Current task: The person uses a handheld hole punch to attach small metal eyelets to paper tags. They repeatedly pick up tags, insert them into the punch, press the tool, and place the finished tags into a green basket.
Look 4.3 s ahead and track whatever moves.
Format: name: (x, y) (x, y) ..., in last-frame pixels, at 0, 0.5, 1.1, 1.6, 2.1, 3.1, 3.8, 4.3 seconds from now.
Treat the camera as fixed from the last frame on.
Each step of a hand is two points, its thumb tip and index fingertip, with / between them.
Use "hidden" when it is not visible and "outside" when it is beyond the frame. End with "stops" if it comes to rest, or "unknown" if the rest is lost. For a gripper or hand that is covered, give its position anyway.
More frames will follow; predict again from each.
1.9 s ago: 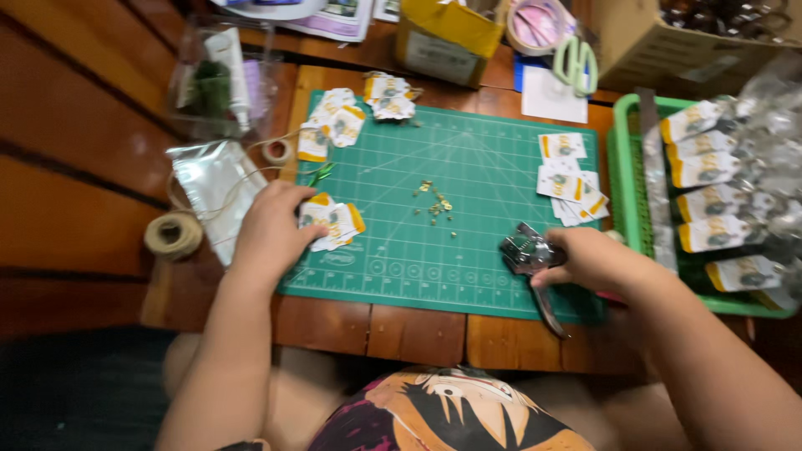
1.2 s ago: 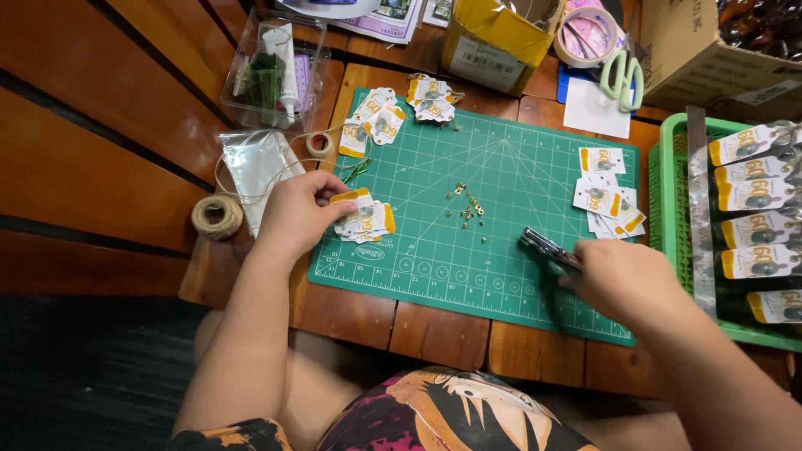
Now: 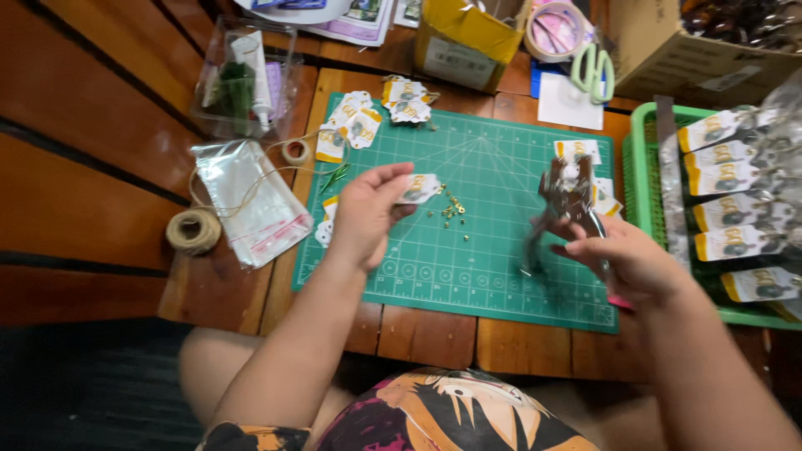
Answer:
metal eyelet punch pliers: (566, 210) (594, 189) (550, 195) (542, 178) (553, 162) (541, 159) (565, 156) (585, 148)
white and yellow paper tag: (417, 189) (429, 168) (443, 141) (474, 138) (479, 128) (486, 133) stops
left hand: (409, 181)/(411, 167) (445, 152)/(450, 148) (459, 138)/(448, 146) (478, 144)/(476, 160) (483, 137)/(487, 156) (492, 141)/(501, 162) stops
right hand: (564, 249)/(564, 230) (579, 244)/(576, 230) (546, 262)/(527, 228) (578, 237)/(533, 210) (631, 208)/(567, 198) (630, 190)/(576, 196) (634, 191)/(587, 196) (631, 191)/(590, 197)

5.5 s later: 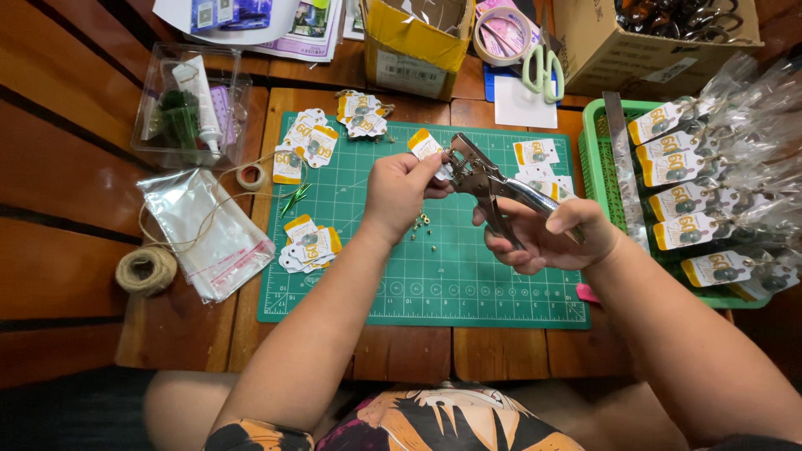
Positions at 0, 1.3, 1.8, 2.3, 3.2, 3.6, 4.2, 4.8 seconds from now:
metal eyelet punch pliers: (489, 185) (462, 230) (456, 231) (456, 231) (456, 231) (456, 231) (469, 224) (481, 221)
white and yellow paper tag: (429, 152) (376, 178) (386, 182) (402, 192) (421, 199) (414, 200) (402, 207) (404, 214)
small metal eyelet: (434, 248) (434, 248) (428, 245) (440, 201) (436, 187) (431, 193) (416, 197) (421, 208)
left hand: (436, 154)/(440, 175) (381, 177)/(358, 156) (388, 178)/(376, 170) (410, 191)/(402, 176) (430, 193)/(432, 180) (421, 200)/(418, 189) (407, 196)/(403, 202) (413, 205)/(409, 209)
right hand: (562, 234)/(471, 214) (457, 269)/(490, 215) (439, 254)/(433, 245) (441, 211)/(436, 204) (445, 187)/(447, 183) (472, 201)/(478, 189) (456, 282)/(496, 211) (496, 264)/(505, 199)

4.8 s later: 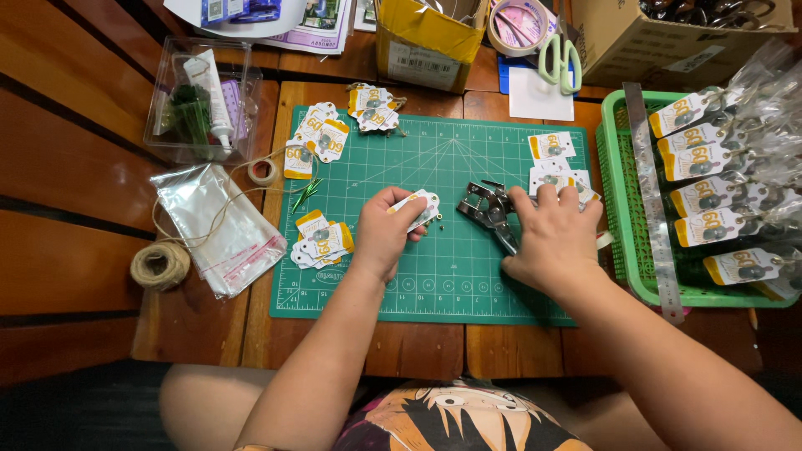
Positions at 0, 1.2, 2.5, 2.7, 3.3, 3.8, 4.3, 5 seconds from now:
metal eyelet punch pliers: (497, 218) (511, 222) (500, 223) (499, 222) (493, 226) (488, 229) (480, 237) (495, 250)
white and yellow paper tag: (416, 209) (421, 228) (423, 227) (424, 225) (424, 225) (424, 226) (423, 196) (439, 201)
small metal eyelet: (434, 203) (438, 225) (443, 221) (443, 220) hidden hidden hidden hidden
left hand: (425, 200)/(420, 205) (432, 219)/(426, 218) (433, 218)/(421, 223) (433, 217)/(419, 222) (434, 216)/(418, 222) (433, 217)/(421, 220) (391, 171)/(424, 207) (474, 214)/(461, 243)
right hand: (509, 260)/(518, 194) (552, 244)/(516, 205) (536, 236)/(505, 202) (534, 236)/(503, 202) (529, 236)/(500, 205) (527, 243)/(497, 207) (495, 273)/(488, 205) (483, 259)/(460, 263)

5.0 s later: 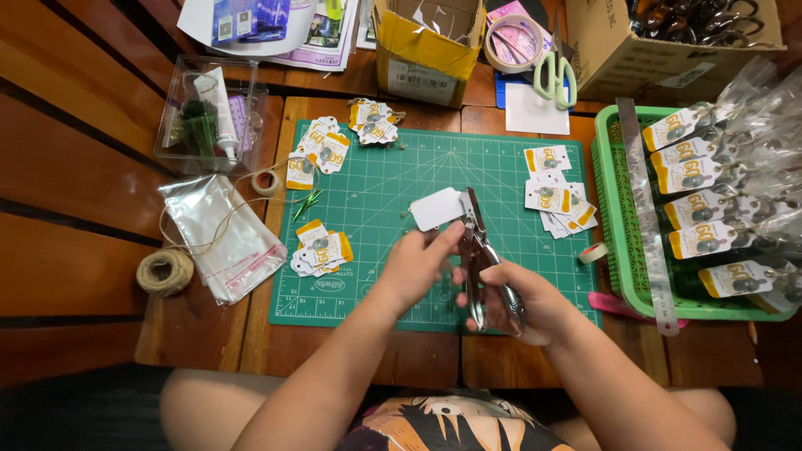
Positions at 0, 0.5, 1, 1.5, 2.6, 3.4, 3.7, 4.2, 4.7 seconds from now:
metal eyelet punch pliers: (479, 254) (464, 270) (463, 255) (451, 257) (460, 250) (465, 250) stops
white and yellow paper tag: (436, 209) (430, 210) (443, 214) (438, 213) (456, 201) (459, 195) (459, 199) (452, 199) (446, 197)
left hand: (470, 223)/(458, 252) (421, 178)/(430, 198) (457, 235)/(480, 257) (475, 255)/(479, 266) (493, 267)/(494, 279) (488, 289)/(512, 286) (496, 294)/(501, 285) (504, 292)/(487, 287) (402, 196)/(471, 205)
right hand: (478, 266)/(456, 270) (474, 290)/(441, 299) (495, 276)/(438, 267) (498, 300)/(420, 296) (481, 318)/(428, 294) (472, 321)/(426, 298) (471, 328)/(430, 307) (465, 327)/(434, 321) (481, 327)/(438, 309)

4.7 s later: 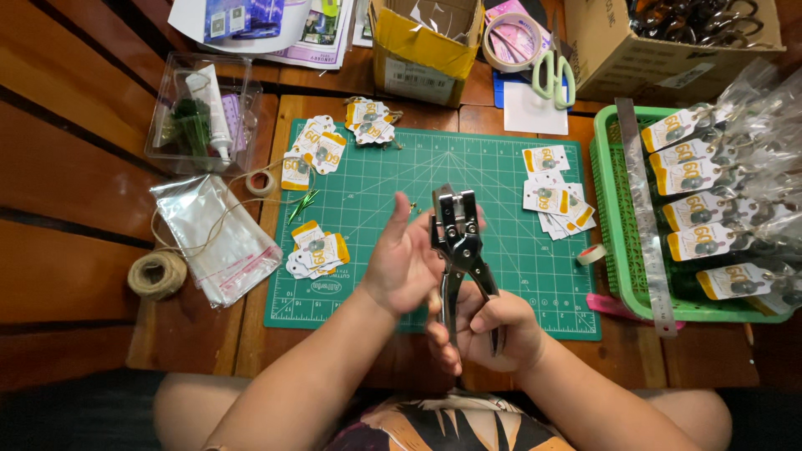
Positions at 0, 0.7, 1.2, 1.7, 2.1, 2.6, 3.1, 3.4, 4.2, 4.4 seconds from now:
metal eyelet punch pliers: (462, 257) (465, 267) (469, 275) (480, 274) (488, 274) (518, 283) (501, 269) stops
white and yellow paper tag: (445, 198) (453, 213) (442, 222) (436, 225) (433, 220) (390, 208) (318, 144) (308, 138) (301, 151) (301, 151)
loose strand of jute twine: (215, 225) (215, 225) (215, 225) (215, 225) (215, 225) (215, 225) (215, 225) (215, 225) (207, 239) (205, 242)
left hand: (400, 197)/(470, 206) (449, 221)/(450, 199) (451, 232)/(450, 197) (448, 227)/(455, 219) (445, 217)/(447, 210) (395, 203)/(386, 183) (330, 150)/(317, 137) (310, 139)/(299, 131) (279, 201)/(281, 189) (287, 198)/(281, 194)
right hand: (480, 329)/(436, 311) (515, 314)/(414, 281) (515, 296)/(423, 286) (517, 283)/(442, 286) (529, 276)/(451, 285) (497, 315)/(496, 286) (488, 296)/(514, 243) (495, 302)/(506, 248) unknown

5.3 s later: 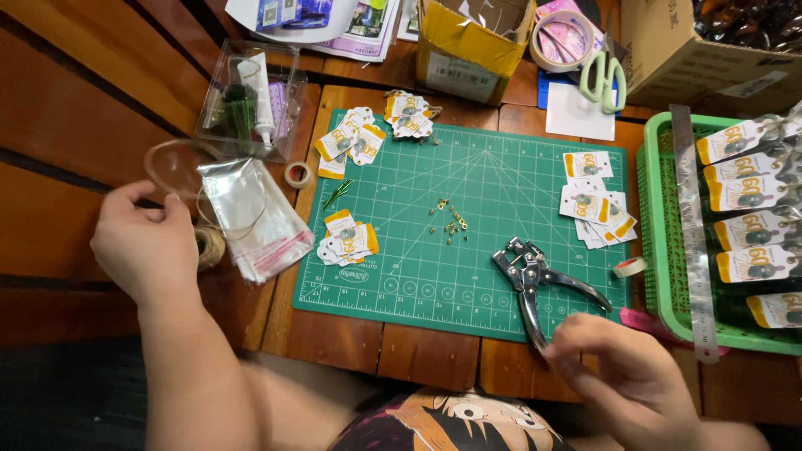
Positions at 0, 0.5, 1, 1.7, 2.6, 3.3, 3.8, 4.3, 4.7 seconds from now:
metal eyelet punch pliers: (534, 276) (534, 276) (530, 277) (539, 278) (562, 193) stops
white and yellow paper tag: (341, 225) (341, 225) (344, 227) (400, 216) (499, 157) (506, 159) stops
loose strand of jute twine: (188, 169) (219, 181) stops
left hand: (171, 197)/(155, 191) (341, 239)/(330, 215) (355, 253)/(341, 226) (396, 219)/(397, 208) (494, 171)/(492, 136) (515, 173)/(512, 153) (526, 175)/(507, 145) (517, 178)/(505, 146) (511, 179)/(507, 147)
right hand: (566, 367)/(549, 358) (555, 320)/(569, 267) (524, 345)/(548, 263) (538, 336)/(561, 263) (636, 230)/(530, 215) (637, 221)/(532, 212) (644, 216)/(543, 218) stops

